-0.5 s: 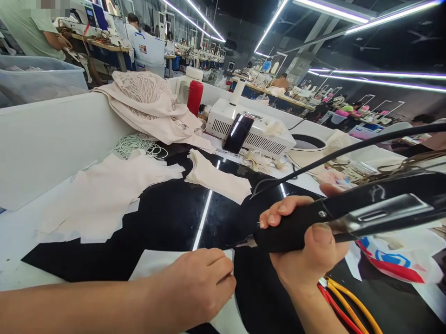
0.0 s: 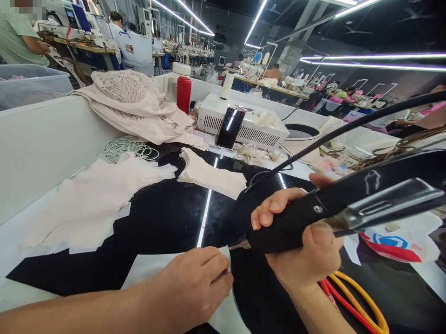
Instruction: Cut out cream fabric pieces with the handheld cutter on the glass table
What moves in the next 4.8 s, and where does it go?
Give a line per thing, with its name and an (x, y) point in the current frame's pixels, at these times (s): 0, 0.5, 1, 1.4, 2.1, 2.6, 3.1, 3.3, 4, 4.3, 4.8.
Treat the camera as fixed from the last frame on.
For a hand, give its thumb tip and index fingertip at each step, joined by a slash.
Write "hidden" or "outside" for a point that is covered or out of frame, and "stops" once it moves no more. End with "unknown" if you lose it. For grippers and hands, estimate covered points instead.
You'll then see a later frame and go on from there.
black handheld electric cutter: (345, 206) (348, 197) (348, 190) (342, 196) (340, 199) (343, 206) (339, 206) (341, 206) (336, 206) hidden hidden
left hand: (224, 275)/(225, 287) (221, 274)/(227, 282) (220, 275)/(226, 280) (219, 274)/(226, 282) (221, 279)/(227, 275) (229, 278)/(228, 274) (229, 277)/(228, 274) (224, 277)/(226, 272) (223, 278)/(224, 272) stops
right hand: (310, 217)/(312, 181) (300, 207)/(302, 174) (317, 204)/(302, 169) (305, 212)/(296, 176) (308, 224)/(298, 182) (315, 224)/(306, 182) (297, 223)/(302, 186) (298, 222)/(299, 186) (291, 218)/(295, 187) (300, 230)/(300, 189) (305, 226)/(305, 187)

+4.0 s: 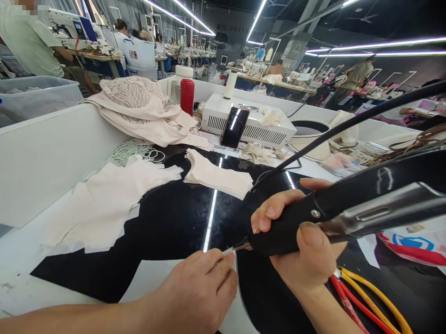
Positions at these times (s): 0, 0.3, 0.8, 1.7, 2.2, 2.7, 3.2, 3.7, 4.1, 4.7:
black handheld electric cutter: (350, 206) (355, 211) (360, 208) outside outside outside hidden (445, 321) (427, 300) (402, 273)
cream fabric piece with sheer lining: (190, 288) (190, 288) (191, 289) (175, 257) (176, 259) (176, 252) (175, 253) (177, 252) (176, 254) (181, 258)
left hand: (232, 279)/(233, 273) (231, 279)/(233, 273) (226, 272)/(231, 270) (248, 313)/(244, 286) (253, 313)/(247, 287) (228, 273)/(239, 281) (225, 273)/(236, 280) (216, 261)/(225, 276) (219, 262)/(228, 273) (228, 266)/(229, 282)
right hand: (301, 218)/(305, 186) (312, 231)/(310, 188) (317, 227)/(316, 186) (433, 322)/(403, 245) (425, 326)/(396, 243) (422, 319)/(403, 246) (408, 328)/(389, 255) unknown

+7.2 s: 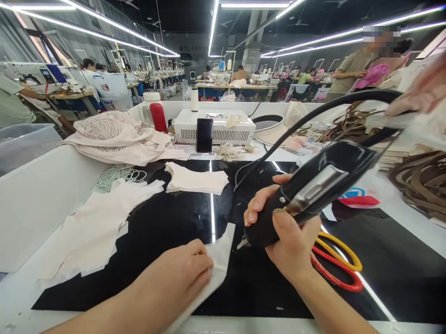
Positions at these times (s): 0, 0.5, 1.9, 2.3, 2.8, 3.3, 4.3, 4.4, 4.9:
black handheld electric cutter: (314, 190) (294, 191) (295, 202) (292, 205) (300, 200) (301, 208) (245, 179) (244, 179) (253, 186)
cream fabric piece with sheer lining: hidden (203, 278) (200, 283) (199, 287) (194, 283) (193, 281) (194, 286) stops
right hand: (272, 205)/(278, 182) (257, 204)/(264, 183) (255, 223)/(260, 197) (253, 226)/(259, 196) (256, 220)/(261, 189) (261, 232)/(263, 199) (217, 189)/(231, 172) (217, 190)/(231, 173) (223, 198)/(238, 178)

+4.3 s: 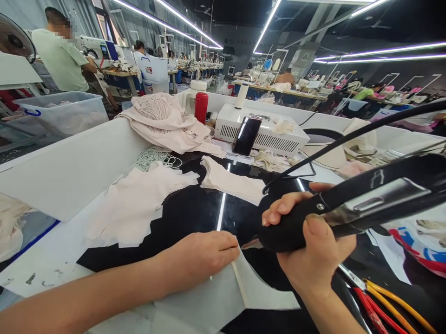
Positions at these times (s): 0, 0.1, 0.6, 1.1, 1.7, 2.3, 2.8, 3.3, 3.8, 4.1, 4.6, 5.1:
black handheld electric cutter: (352, 206) (349, 205) (370, 220) (411, 234) (442, 249) (418, 250) outside outside hidden hidden outside outside
cream fabric piece with sheer lining: (216, 292) (216, 292) (215, 292) (216, 291) (218, 293) (218, 288) (218, 291) (215, 281) (203, 275) (200, 276) (203, 283) (203, 283)
left hand: (226, 254)/(237, 260) (226, 254)/(238, 261) (226, 258)/(236, 261) (224, 254)/(237, 261) (240, 272)/(245, 281) (228, 278)/(243, 287) (222, 281)/(242, 290) (222, 277)/(241, 287) (237, 291)/(259, 299) (240, 309)/(258, 309) (244, 321)/(261, 314) (245, 321)/(262, 314)
right hand: (303, 208)/(312, 189) (302, 208)/(310, 189) (315, 221)/(324, 198) (339, 233)/(346, 207) (354, 254)/(352, 218) (334, 259)/(333, 218) (352, 269)/(351, 227) outside/(402, 266) outside/(418, 289) outside/(420, 288) (396, 314)/(391, 261) (401, 312)/(388, 255)

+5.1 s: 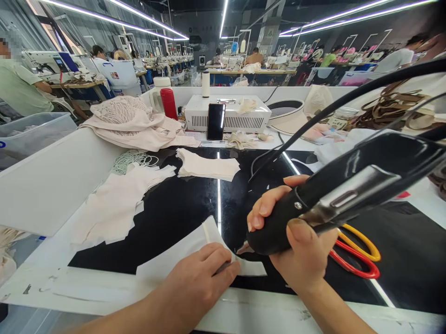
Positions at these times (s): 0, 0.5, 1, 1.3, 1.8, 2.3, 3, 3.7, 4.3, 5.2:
black handheld electric cutter: (341, 192) (342, 193) (347, 200) (350, 201) (352, 202) (352, 209) (349, 214) (346, 208) (340, 197) (350, 170)
cream fabric piece with sheer lining: (190, 256) (189, 256) (190, 255) (190, 255) (189, 256) (190, 257) (189, 258) (191, 259) (192, 259) (211, 257)
left hand: (227, 274)/(241, 266) (229, 273)/(241, 265) (226, 272)/(240, 266) (224, 272)/(240, 264) (223, 274)/(240, 267) (218, 272)/(238, 267) (219, 274)/(239, 265) (221, 274)/(240, 265) (226, 276)/(241, 267) (229, 253)/(223, 253)
right hand: (284, 216)/(289, 185) (288, 223)/(287, 188) (295, 230)/(293, 191) (299, 233)/(296, 192) (302, 234)/(299, 192) (308, 242)/(305, 199) (308, 243)/(306, 200) (291, 230)/(296, 197) (278, 218)/(288, 191) unknown

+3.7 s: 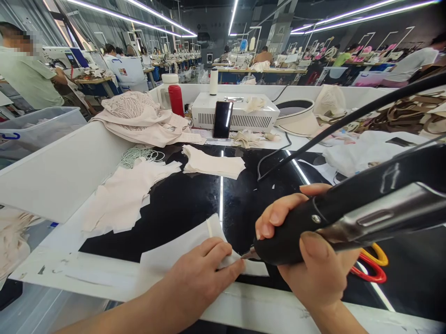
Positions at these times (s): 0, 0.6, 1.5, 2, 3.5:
black handheld electric cutter: (355, 209) (349, 197) (361, 170) (361, 170) hidden
cream fabric piece with sheer lining: (194, 252) (195, 253) (213, 252) (215, 199) (214, 166)
left hand: (222, 268)/(243, 261) (228, 271)/(243, 264) (231, 249)/(226, 249) (216, 164)/(216, 165) (150, 170)/(146, 168)
right hand: (298, 225)/(304, 194) (285, 214)/(296, 188) unknown

